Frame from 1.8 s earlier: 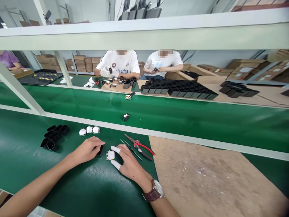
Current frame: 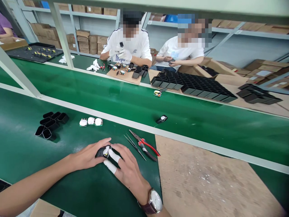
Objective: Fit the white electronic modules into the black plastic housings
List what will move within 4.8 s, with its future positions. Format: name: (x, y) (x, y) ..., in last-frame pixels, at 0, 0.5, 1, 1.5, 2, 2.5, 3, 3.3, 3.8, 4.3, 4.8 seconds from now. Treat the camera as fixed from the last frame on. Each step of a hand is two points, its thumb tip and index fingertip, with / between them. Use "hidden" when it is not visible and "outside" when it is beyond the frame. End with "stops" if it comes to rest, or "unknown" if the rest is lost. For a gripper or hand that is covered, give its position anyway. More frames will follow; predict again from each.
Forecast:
white electronic module: (107, 151) (109, 157) (109, 151) (105, 151) (105, 155) (106, 156) (107, 154) (110, 154) (108, 131) (105, 105) (90, 106)
black plastic housing: (101, 153) (102, 158) (108, 152) (103, 154) (100, 157) (100, 157) (103, 156) (108, 156) (110, 148) (104, 107) (91, 108)
metal tweezers: (135, 147) (135, 147) (126, 146) (117, 151) (120, 156) (121, 157) (122, 148) stops
left hand: (104, 157)/(112, 139) (105, 157)/(112, 140) (105, 152)/(108, 144) (105, 156)/(107, 149) (105, 160)/(110, 152) (106, 161)/(110, 152) (106, 162)/(110, 150) (104, 159)/(112, 155) (98, 135)/(100, 135) (97, 108)/(97, 101) (72, 113)/(70, 105)
right hand: (110, 160)/(108, 153) (111, 159)/(107, 151) (131, 149)/(123, 144) (123, 156)/(118, 161) (120, 159)/(115, 164) (122, 159)/(118, 167) (126, 151)/(120, 149) (128, 152)/(121, 149) (124, 148)/(119, 144) (124, 146)/(119, 140) (121, 146)/(118, 139)

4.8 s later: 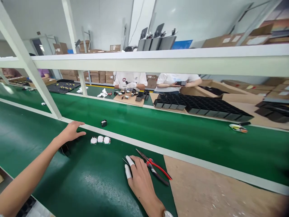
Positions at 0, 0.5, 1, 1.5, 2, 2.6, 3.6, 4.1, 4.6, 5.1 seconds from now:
white electronic module: (107, 140) (106, 141) (112, 168) (114, 169) (114, 169) (114, 171) (116, 172) (117, 172) (117, 172) (114, 170)
black plastic housing: (79, 134) (79, 133) (102, 157) (105, 160) (107, 165) (108, 168) (110, 169) (110, 170) (110, 170) (107, 172)
metal tweezers: (130, 165) (132, 167) (134, 169) (137, 171) stops
left hand: (86, 131)/(85, 124) (84, 137)/(81, 139) (105, 163)/(100, 166) (106, 173)/(109, 152) (107, 171)/(112, 155) (108, 173)/(115, 159) (109, 174)/(116, 160) (109, 175)/(116, 160) (110, 176)/(117, 161) (112, 180)/(116, 160)
right hand: (129, 165)/(125, 157) (108, 145)/(106, 142) (117, 175)/(111, 164) (118, 176)/(115, 162) (121, 176)/(117, 162) (120, 178)/(115, 162) (122, 179)/(116, 165) (123, 178)/(116, 164) (123, 178)/(116, 167) (119, 178)/(117, 170)

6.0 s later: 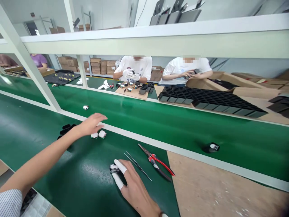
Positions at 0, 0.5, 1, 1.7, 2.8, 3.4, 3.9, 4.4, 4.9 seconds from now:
white electronic module: (114, 168) (114, 168) (114, 168) (116, 165) hidden hidden hidden (117, 119) (115, 119)
black plastic housing: (113, 169) (115, 169) (114, 170) (114, 167) (116, 154) (127, 133) (145, 171) (117, 121) (115, 121)
white electronic module: (86, 107) (94, 110) (116, 141) (113, 139) stops
metal tweezers: (138, 166) (138, 166) (134, 159) (132, 162) (135, 158) (144, 164) stops
left hand: (102, 126)/(107, 120) (99, 112)/(99, 110) (113, 149)/(119, 143) (111, 171)/(116, 166) (112, 150)/(111, 150) (118, 127)/(116, 127) (127, 163)/(130, 159) (111, 121)/(109, 115) (108, 132)/(107, 128)
right hand: (118, 173)/(114, 163) (117, 173)/(112, 168) (134, 162)/(132, 154) (137, 166)/(131, 163) (139, 165)/(132, 156) (134, 160)/(137, 148) (127, 167)/(132, 151) (139, 161)/(135, 149) (134, 159)/(131, 152)

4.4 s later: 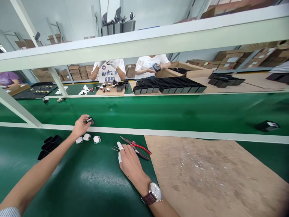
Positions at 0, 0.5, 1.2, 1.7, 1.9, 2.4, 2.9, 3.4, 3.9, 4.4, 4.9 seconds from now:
white electronic module: (97, 139) (97, 139) (97, 142) (98, 146) (103, 152) (107, 159) (107, 157) (103, 161) (102, 163) (101, 164) (98, 163)
black plastic housing: (48, 157) (48, 157) (44, 154) (46, 159) (53, 157) (94, 161) (94, 162) (94, 164) (96, 163) (95, 165) (93, 165)
left hand: (92, 124)/(90, 119) (91, 135)/(91, 131) (54, 152)/(52, 147) (54, 163)/(51, 162) (60, 162)/(57, 164) (99, 169)/(102, 150) (100, 169)/(100, 151) (100, 170)/(101, 155) (100, 169)/(102, 154) (101, 171)/(103, 157) (99, 171)/(103, 158)
right hand: (123, 153)/(117, 143) (117, 152)/(114, 146) (93, 155)/(93, 139) (102, 151)/(98, 145) (106, 157)/(103, 148) (111, 162)/(105, 151) (112, 161)/(106, 153) (110, 164)/(106, 153) (108, 169)/(102, 161) (106, 169)/(101, 164) (102, 172)/(99, 168)

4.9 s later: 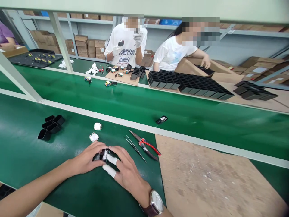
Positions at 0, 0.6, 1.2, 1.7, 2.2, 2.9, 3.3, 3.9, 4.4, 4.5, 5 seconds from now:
white electronic module: (106, 155) (104, 158) (107, 157) (108, 153) (106, 155) (107, 155) (108, 155) (113, 154) hidden hidden hidden
black plastic housing: (100, 156) (98, 159) (102, 158) (103, 155) (103, 156) (104, 156) (105, 157) (112, 155) (113, 153) (109, 145) (93, 103)
metal tweezers: (136, 149) (136, 149) (136, 149) (119, 157) (120, 158) (121, 158) (121, 158) (126, 145) stops
left hand: (105, 161)/(110, 149) (104, 161)/(109, 154) (104, 163)/(110, 154) (106, 160)/(107, 152) (107, 161)/(108, 153) (107, 162)/(108, 153) (107, 162)/(108, 153) (103, 160)/(110, 158) (102, 144)/(101, 147) (99, 137)/(97, 141) (95, 101)/(90, 102)
right hand: (108, 164)/(107, 160) (112, 162)/(106, 159) (120, 154)/(117, 146) (123, 158)/(117, 157) (121, 161)/(118, 166) (123, 161)/(121, 169) (123, 160)/(122, 169) (131, 149)/(125, 145) (129, 149)/(124, 142) (130, 149)/(124, 142) (131, 149)/(126, 148)

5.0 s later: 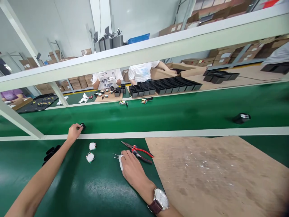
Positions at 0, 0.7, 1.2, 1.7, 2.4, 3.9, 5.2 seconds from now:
black plastic housing: (82, 127) (90, 129) stops
white electronic module: (90, 157) (90, 157) (90, 157) (90, 157) (90, 157) (103, 166) (97, 170)
black plastic housing: (58, 150) (58, 150) (58, 150) (66, 156) (79, 168) (92, 167) (96, 173)
metal tweezers: (121, 157) (112, 160) (112, 161) (119, 157) (127, 160) stops
left hand: (86, 126)/(83, 127) (101, 153)/(104, 154) (102, 160)/(102, 164) (64, 136)/(65, 136) (88, 166)/(88, 166) (96, 172)/(97, 154) (101, 179)/(104, 164)
right hand: (126, 161)/(121, 161) (118, 162)/(113, 162) (118, 162)/(114, 163) (122, 160)/(119, 159) (111, 166)/(107, 161) (111, 170)/(104, 159) (106, 177)/(100, 163)

